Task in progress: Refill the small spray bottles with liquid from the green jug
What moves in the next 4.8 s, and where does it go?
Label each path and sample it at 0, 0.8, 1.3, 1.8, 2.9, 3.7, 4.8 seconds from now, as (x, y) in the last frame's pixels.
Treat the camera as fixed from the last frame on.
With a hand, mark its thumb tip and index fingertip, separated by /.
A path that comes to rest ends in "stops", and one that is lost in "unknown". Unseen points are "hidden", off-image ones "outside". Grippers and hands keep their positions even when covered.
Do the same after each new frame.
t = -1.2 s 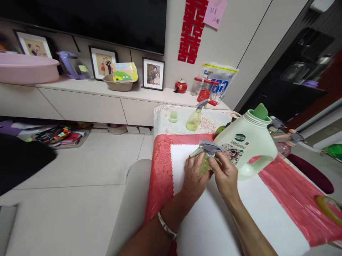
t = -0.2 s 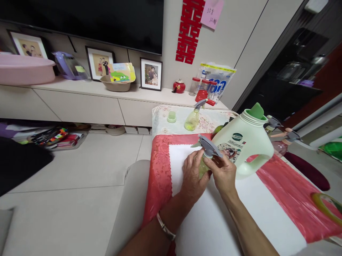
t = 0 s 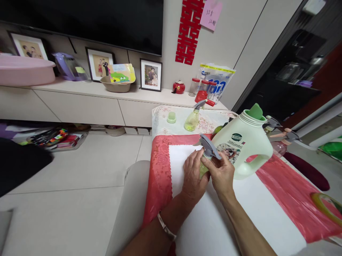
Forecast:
left hand: (205, 169)/(203, 149) (199, 158)/(206, 150) (212, 160)/(209, 153) (208, 160)/(206, 154) (203, 156)/(203, 154) (207, 160)/(207, 156) (209, 161)/(204, 153)
right hand: (202, 159)/(207, 153) (206, 158)/(206, 151) (202, 160)/(209, 155) (213, 163)/(207, 153) (206, 159)/(202, 153) (205, 164)/(203, 153) (202, 164)/(205, 157)

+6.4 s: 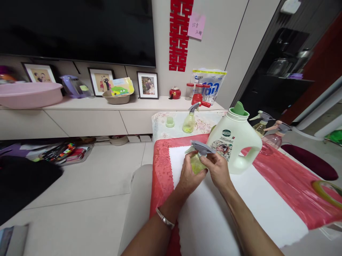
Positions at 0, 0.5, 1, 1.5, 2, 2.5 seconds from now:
yellow-green spray bottle with grey trigger head: (198, 161) (199, 162) (198, 162) (198, 162) (259, 188) (290, 162)
left hand: (207, 169)/(196, 151) (207, 174)/(195, 151) (207, 173)/(197, 153) (206, 168)/(194, 154) (204, 168)/(201, 162) (201, 163)/(195, 160)
right hand: (200, 157)/(202, 154) (201, 156)/(202, 150) (198, 158)/(203, 159) (197, 157)/(198, 156) (283, 176)/(278, 163) (315, 149)/(313, 147)

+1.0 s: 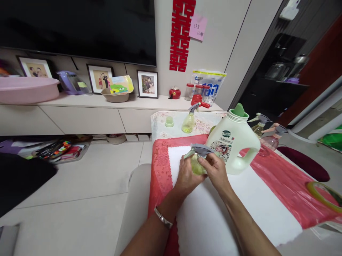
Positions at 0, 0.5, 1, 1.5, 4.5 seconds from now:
yellow-green spray bottle with grey trigger head: (198, 162) (198, 162) (257, 188) (286, 164) (309, 160)
yellow-green spray bottle with grey trigger head: (189, 122) (189, 122) (189, 122) (189, 122) (205, 189)
left hand: (206, 173)/(197, 153) (205, 168)/(193, 154) (204, 168)/(200, 162) (201, 163)/(194, 160) (214, 193)/(205, 182)
right hand: (198, 158)/(202, 159) (197, 157)/(198, 156) (281, 177)/(276, 164) (310, 151)/(308, 149) (205, 180)/(202, 170)

